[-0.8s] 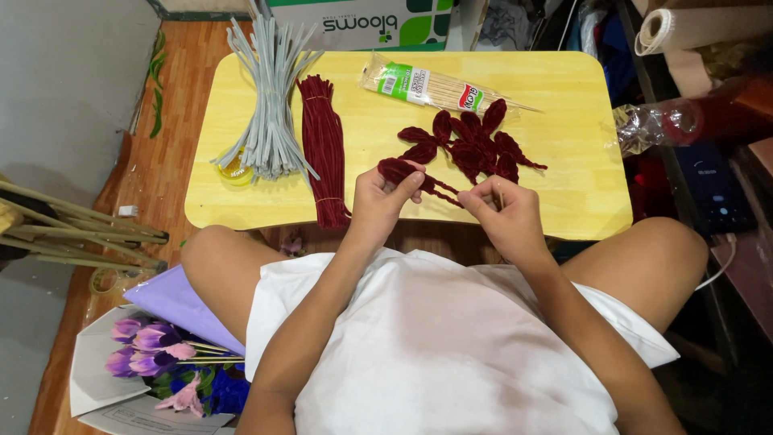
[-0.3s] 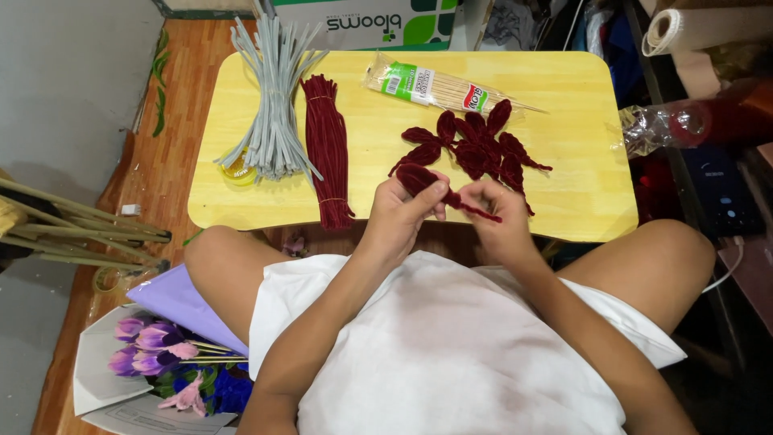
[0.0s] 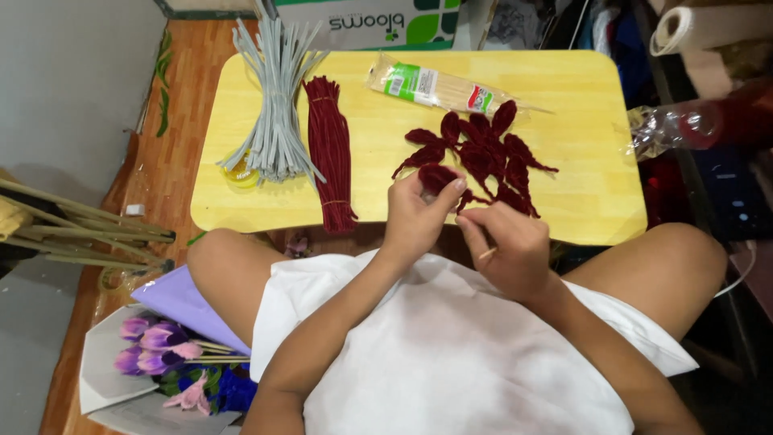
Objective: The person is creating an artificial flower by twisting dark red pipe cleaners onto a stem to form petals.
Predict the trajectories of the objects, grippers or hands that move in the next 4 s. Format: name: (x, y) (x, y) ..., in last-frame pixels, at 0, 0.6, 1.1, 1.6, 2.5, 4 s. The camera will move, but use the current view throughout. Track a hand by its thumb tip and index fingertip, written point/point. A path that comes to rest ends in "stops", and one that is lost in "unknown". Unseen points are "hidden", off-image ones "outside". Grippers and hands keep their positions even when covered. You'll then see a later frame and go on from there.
dark red pipe cleaner petal: (442, 182) (452, 197) (443, 188) (451, 204) (461, 227) (439, 191)
single wooden skewer: (487, 253) (532, 233) (499, 232) (510, 255) (496, 283) hidden
left hand: (462, 181)/(460, 175) (472, 204)/(471, 201) (469, 189)/(467, 180) (463, 207)/(468, 205) (469, 231)/(477, 218) (440, 181)/(434, 163)
right hand: (460, 219)/(462, 221) (483, 214)/(484, 221) (470, 202)/(465, 207) (471, 223)/(476, 234) (461, 243)/(461, 237) (451, 219)/(444, 234)

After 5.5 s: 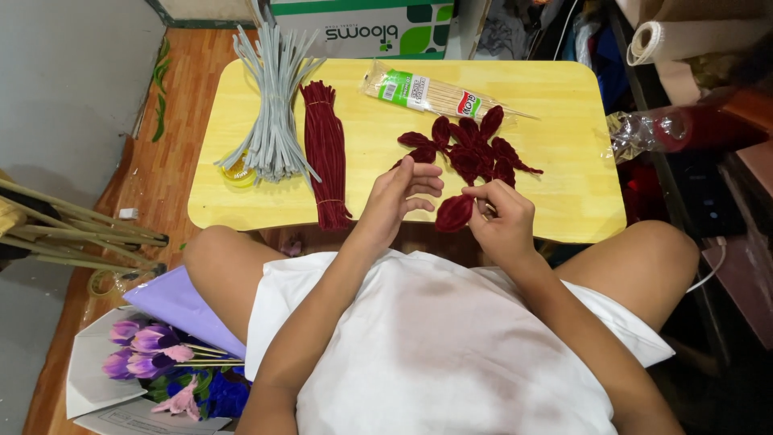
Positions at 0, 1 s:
dark red pipe cleaner petal: (454, 213) (434, 192)
left hand: (410, 157)/(439, 171) (426, 174)/(435, 182)
right hand: (467, 195)/(464, 193) (454, 206)/(447, 207)

